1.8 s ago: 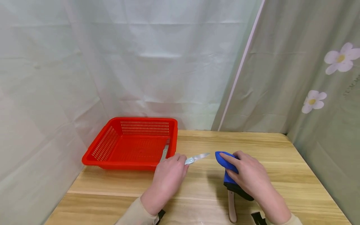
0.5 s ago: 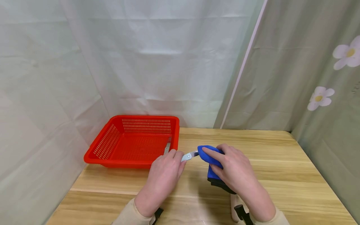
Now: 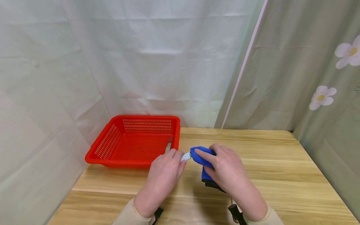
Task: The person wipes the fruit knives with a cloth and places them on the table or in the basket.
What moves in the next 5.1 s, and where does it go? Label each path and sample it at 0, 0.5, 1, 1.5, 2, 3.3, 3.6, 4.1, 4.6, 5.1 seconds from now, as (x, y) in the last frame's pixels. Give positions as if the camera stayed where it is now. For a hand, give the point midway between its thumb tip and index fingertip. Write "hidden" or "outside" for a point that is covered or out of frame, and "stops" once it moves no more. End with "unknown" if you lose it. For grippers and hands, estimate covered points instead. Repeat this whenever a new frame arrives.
blue and black cloth: (208, 167) (208, 167) (211, 167) (214, 165) (217, 164) (207, 167) (206, 168) (208, 168) (213, 167) (217, 165)
right hand: (194, 160) (194, 160) (197, 159) (201, 156) (205, 154) (194, 160) (193, 161) (195, 160) (200, 157) (204, 156)

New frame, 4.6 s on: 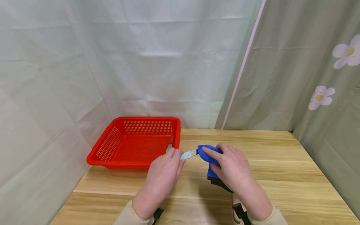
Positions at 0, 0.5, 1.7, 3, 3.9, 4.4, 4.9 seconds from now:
blue and black cloth: (213, 167) (217, 165) (222, 162) (218, 164) (209, 170) (208, 170) (212, 168)
right hand: (200, 158) (204, 156) (211, 152) (206, 154) (196, 163) (195, 164) (200, 160)

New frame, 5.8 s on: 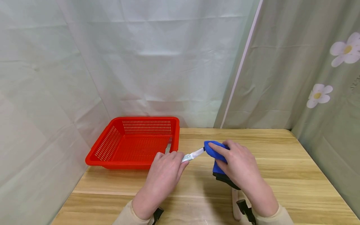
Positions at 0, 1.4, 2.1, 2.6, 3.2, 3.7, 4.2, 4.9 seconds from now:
light blue-handled fruit knife: (188, 157) (187, 158) (188, 158) (188, 157) (188, 158) (188, 160) (179, 155) (164, 145)
blue and black cloth: (219, 163) (207, 168) (211, 167) (216, 164) (221, 163) (223, 163) (224, 165) (218, 164)
left hand: (179, 164) (180, 164) (180, 164) (179, 164) (179, 164) (180, 164) (170, 162) (155, 152)
right hand: (207, 153) (193, 162) (198, 159) (203, 155) (210, 152) (212, 152) (212, 155) (204, 153)

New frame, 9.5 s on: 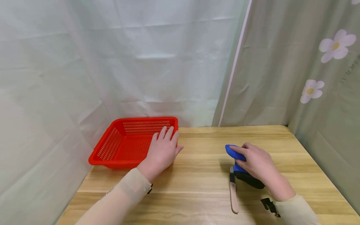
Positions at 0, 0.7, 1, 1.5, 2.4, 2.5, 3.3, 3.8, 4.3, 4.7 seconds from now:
blue and black cloth: (241, 166) (249, 170) (251, 171) (254, 174) (256, 177) (256, 177) (255, 177) (256, 178) (255, 178) (250, 175)
pink-handled fruit knife: (233, 189) (233, 189) (233, 189) (233, 189) (232, 188) (232, 188) (229, 184) (227, 184) (220, 180) (209, 169)
left hand: (174, 140) (196, 158) (203, 166) (219, 181) (232, 205) (231, 206) (220, 193) (214, 186) (208, 182) (198, 172)
right hand: (227, 155) (235, 159) (237, 160) (240, 162) (242, 165) (242, 165) (242, 166) (242, 167) (241, 166) (236, 164)

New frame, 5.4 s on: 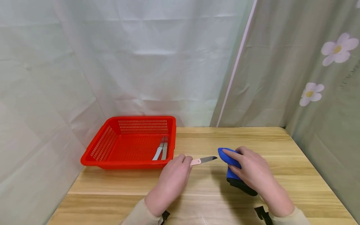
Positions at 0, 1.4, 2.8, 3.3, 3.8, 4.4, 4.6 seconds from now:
blue and black cloth: (233, 170) (210, 167) (213, 166) (216, 164) (219, 163) (221, 163) (216, 163)
pink-handled fruit knife: (194, 162) (186, 155) (186, 154) stops
left hand: (185, 166) (178, 159) (177, 157) stops
right hand: (220, 160) (195, 157) (198, 157) (202, 155) (206, 154) (208, 152) (204, 153)

